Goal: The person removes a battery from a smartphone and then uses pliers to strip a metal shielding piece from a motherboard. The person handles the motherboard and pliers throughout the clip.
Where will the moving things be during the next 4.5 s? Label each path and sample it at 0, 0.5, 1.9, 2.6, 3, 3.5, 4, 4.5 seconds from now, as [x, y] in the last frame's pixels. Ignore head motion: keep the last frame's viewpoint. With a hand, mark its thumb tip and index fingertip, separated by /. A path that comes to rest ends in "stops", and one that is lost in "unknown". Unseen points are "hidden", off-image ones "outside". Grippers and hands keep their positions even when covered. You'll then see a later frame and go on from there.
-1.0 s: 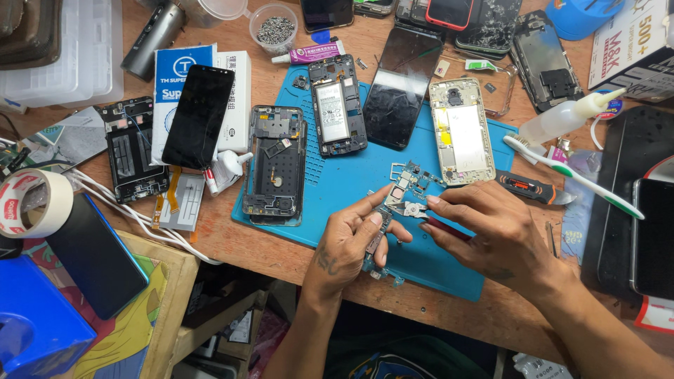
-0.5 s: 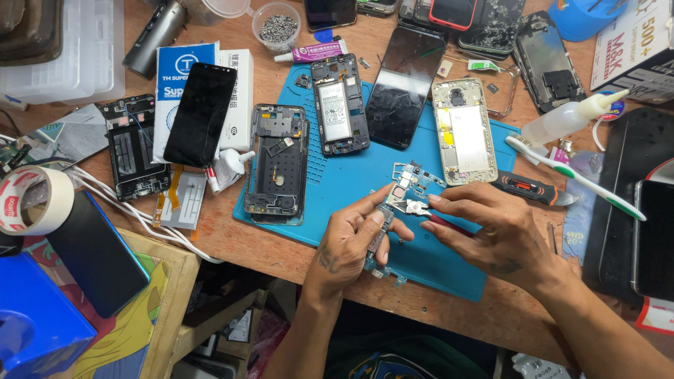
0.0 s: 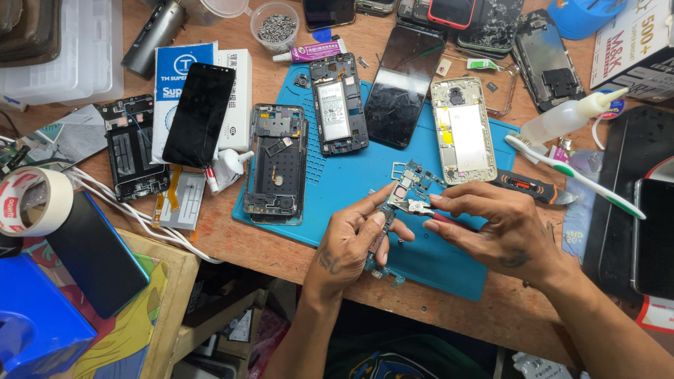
blue phone motherboard: [393, 205] [393, 206] [389, 205] [395, 206] [397, 209] [406, 212] [406, 214] [395, 209]
red-handled cutting pliers: [437, 216] [439, 215] [450, 212] [437, 219] [439, 220] [447, 220] [451, 218] [438, 220]
left hand: [381, 211]/[396, 186] [384, 212]/[398, 188] [377, 209]/[396, 187] [381, 212]/[397, 187] [394, 215]/[402, 191] [405, 224]/[408, 193] [406, 227]/[409, 195] [398, 219]/[401, 189]
right hand: [436, 230]/[434, 205] [437, 229]/[435, 200] [444, 223]/[450, 194] [430, 229]/[432, 202] [436, 234]/[435, 204] [448, 238]/[443, 210] [447, 235]/[446, 208] [440, 230]/[438, 202]

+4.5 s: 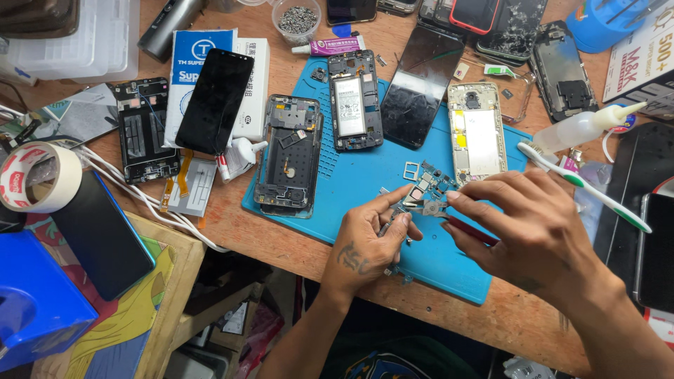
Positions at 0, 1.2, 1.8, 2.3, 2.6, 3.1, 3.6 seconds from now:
red-handled cutting pliers: [452, 219] [450, 217] [449, 218] [453, 218] [455, 219] [455, 217] [472, 206]
left hand: [409, 216]/[413, 186] [410, 215]/[412, 188] [408, 215]/[413, 188] [410, 217]/[416, 189] [412, 220]/[418, 190] [410, 217]/[417, 188] [395, 209]/[406, 186]
right hand: [452, 230]/[454, 201] [448, 225]/[446, 202] [449, 228]/[448, 202] [451, 232]/[446, 202] [453, 233]/[448, 203] [453, 231]/[447, 201] [464, 222]/[471, 187]

